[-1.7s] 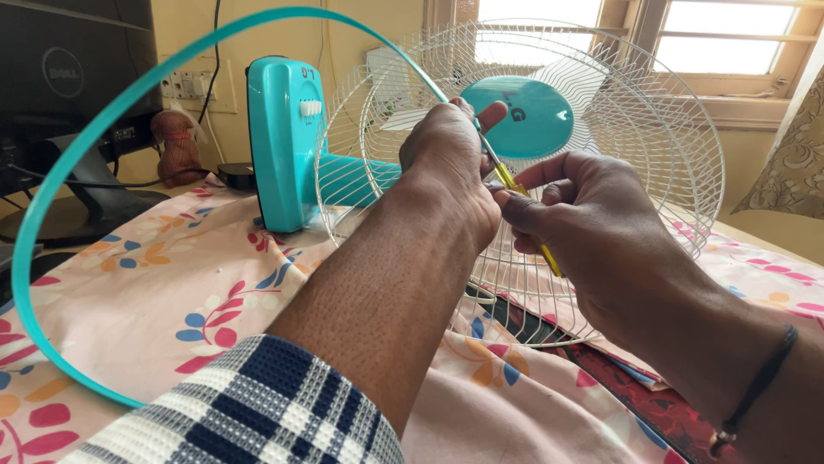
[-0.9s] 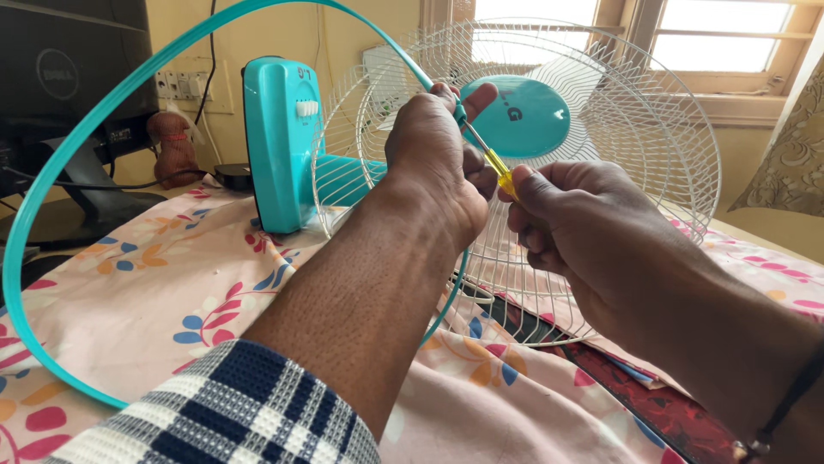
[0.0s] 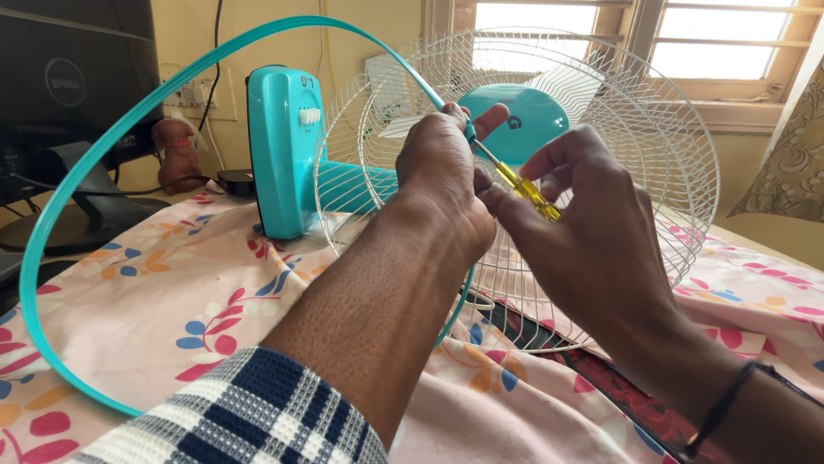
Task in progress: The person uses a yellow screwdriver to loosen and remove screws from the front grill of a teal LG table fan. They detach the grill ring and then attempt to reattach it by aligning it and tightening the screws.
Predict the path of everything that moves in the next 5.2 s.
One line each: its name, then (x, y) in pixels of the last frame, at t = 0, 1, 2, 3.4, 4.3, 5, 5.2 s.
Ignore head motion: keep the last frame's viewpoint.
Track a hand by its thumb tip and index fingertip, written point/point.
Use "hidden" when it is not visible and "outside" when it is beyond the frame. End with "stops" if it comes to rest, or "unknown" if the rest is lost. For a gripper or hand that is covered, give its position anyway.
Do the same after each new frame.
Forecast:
teal plastic grill ring: (193, 68) (197, 69) (208, 65) (210, 68) (204, 70) (445, 39) (447, 42)
yellow screwdriver: (523, 188) (535, 191) (548, 224) (544, 192) (536, 184) (585, 282) (612, 336)
left hand: (446, 108)/(462, 102) (458, 107)/(474, 103) (470, 96)/(487, 103) (481, 103)/(494, 107) (474, 104)/(490, 113) (464, 88)/(495, 100) (471, 91)/(495, 103)
right hand: (489, 187)/(535, 173) (537, 164)/(531, 198) (527, 189)/(525, 196) (512, 202)/(532, 199) (519, 200)/(534, 199) (568, 295)/(579, 284) (608, 352)/(615, 345)

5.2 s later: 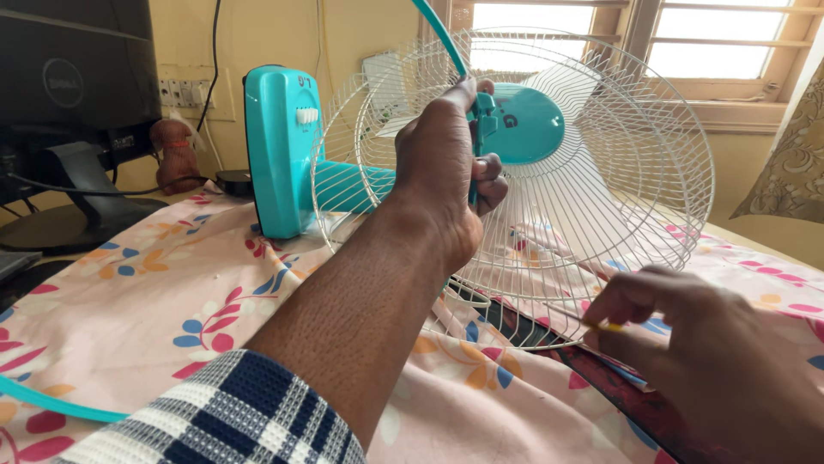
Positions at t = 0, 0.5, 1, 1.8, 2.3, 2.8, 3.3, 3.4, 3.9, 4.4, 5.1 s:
teal plastic grill ring: (440, 31) (454, 27) (462, 23) (25, 46) (75, 60) (100, 74) (98, 71) (95, 69) (129, 76) (148, 79) (158, 84)
yellow screwdriver: (605, 327) (628, 358) stops
left hand: (465, 82)/(489, 93) (473, 67)/(474, 93) (482, 77)/(477, 103) (498, 80)/(490, 104) (505, 84)/(501, 102) (507, 87)/(500, 105) (506, 94)/(500, 112) (505, 93)/(500, 110) (510, 96)/(501, 115) (508, 98)/(502, 116) (501, 92)/(497, 117)
right hand: (602, 343)/(609, 336) (591, 333)/(599, 314) (531, 89)/(511, 76) (530, 103)/(511, 120) (540, 104)/(517, 118) (531, 111)/(520, 123) (545, 91)/(517, 125) (538, 101)/(517, 128) (539, 115)/(522, 130) (547, 92)/(517, 125) (544, 89)/(514, 122)

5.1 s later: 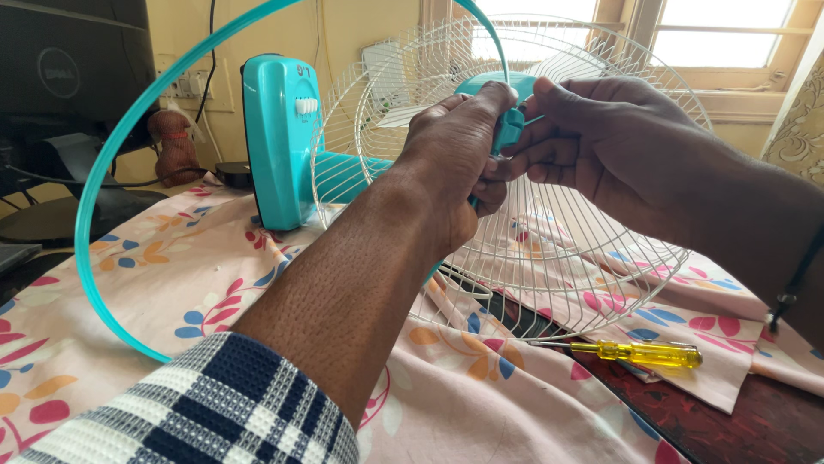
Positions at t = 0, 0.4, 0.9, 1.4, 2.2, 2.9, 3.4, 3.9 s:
teal plastic grill ring: (165, 80) (173, 85) (209, 84) (357, 48) (386, 62) (162, 83) (114, 101) (143, 111)
left hand: (505, 89)/(501, 114) (505, 88)/(502, 113) (522, 119)/(520, 140) (522, 138)/(513, 161) (516, 145)/(513, 143) (510, 149)/(511, 136) (515, 162)/(521, 154) (520, 167)/(523, 156)
right hand: (548, 86)/(517, 119) (546, 83)/(519, 112) (546, 116)/(526, 147) (559, 121)/(543, 165) (560, 132)/(538, 145) (556, 134)/(541, 153) (559, 144)/(539, 160) (560, 154)/(539, 166)

